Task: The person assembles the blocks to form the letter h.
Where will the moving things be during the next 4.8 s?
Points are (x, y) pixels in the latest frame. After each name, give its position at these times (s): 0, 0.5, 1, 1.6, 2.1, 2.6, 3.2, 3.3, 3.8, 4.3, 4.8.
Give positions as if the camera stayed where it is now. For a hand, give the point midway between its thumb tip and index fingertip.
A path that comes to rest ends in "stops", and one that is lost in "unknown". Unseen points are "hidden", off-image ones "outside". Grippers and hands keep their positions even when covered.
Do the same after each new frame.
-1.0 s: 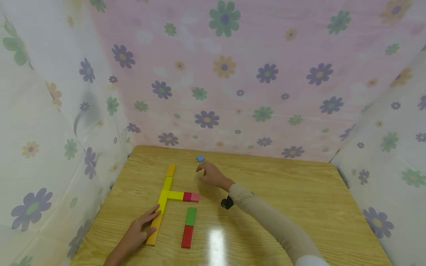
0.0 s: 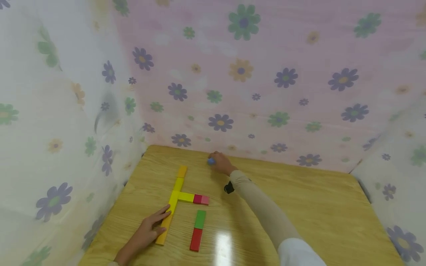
small blue block: (211, 161) (213, 165) (214, 169) (213, 172) (215, 176) (214, 180) (211, 187) (211, 188) (210, 193) (208, 198) (206, 201)
right hand: (213, 162) (216, 167) (217, 169) (216, 173) (217, 177) (216, 181) (213, 189) (213, 190) (212, 195) (210, 200) (208, 204)

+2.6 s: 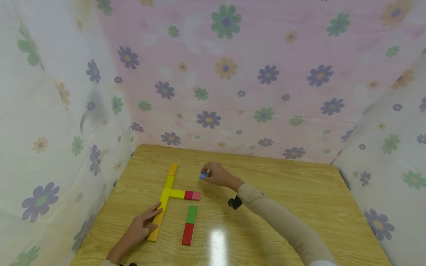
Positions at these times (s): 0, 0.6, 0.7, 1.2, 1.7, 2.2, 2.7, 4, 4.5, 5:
small blue block: (203, 176) (201, 183) (200, 183) (200, 188) (198, 193) (197, 196) (194, 201) stops
right hand: (205, 177) (203, 184) (203, 186) (202, 190) (200, 195) (199, 199) (197, 204) (196, 208) (196, 212) (200, 208)

